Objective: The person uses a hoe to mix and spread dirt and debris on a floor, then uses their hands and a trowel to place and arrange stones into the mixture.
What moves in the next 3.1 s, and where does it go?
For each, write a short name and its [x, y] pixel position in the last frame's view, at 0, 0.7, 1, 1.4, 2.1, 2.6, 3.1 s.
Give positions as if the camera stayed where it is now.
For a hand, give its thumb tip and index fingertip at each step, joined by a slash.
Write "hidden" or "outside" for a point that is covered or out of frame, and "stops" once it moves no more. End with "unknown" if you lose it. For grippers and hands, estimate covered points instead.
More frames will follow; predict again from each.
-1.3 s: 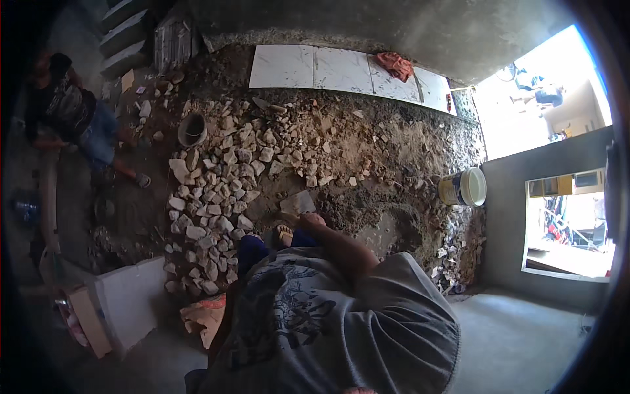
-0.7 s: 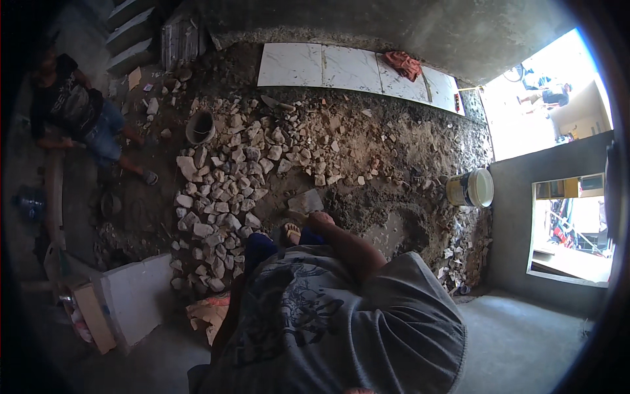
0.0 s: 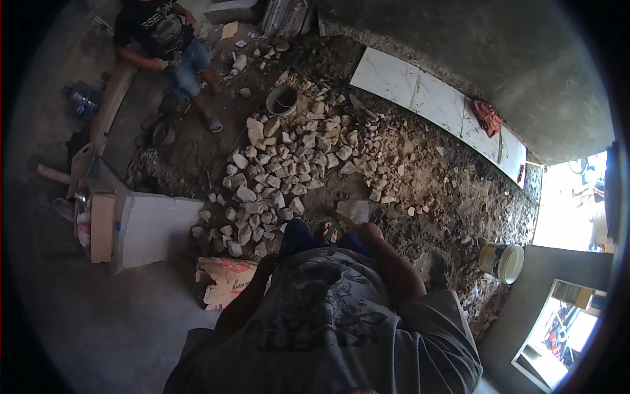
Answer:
wooden-handled hoe: [350, 219] [347, 221] [346, 221] [346, 219] [341, 206] [328, 155] [317, 86]
left hand: [280, 262]/[281, 255] [279, 263]/[281, 258] [280, 262]/[280, 258] [276, 262]/[276, 258] [258, 201]/[257, 204] [305, 146]/[305, 146] [321, 106]/[322, 97]
right hand: [358, 233]/[360, 232] [360, 232]/[362, 232] [354, 233]/[359, 231] [357, 233]/[360, 231] [355, 234]/[359, 234] [333, 185]/[341, 190] [316, 105]/[313, 109]

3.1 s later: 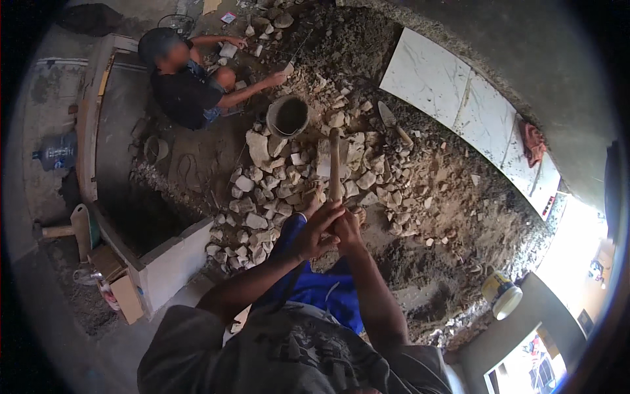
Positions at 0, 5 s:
pointed metal trowel: [392, 120] [370, 137]
right hand: [333, 215]/[328, 209] [385, 146]/[384, 144]

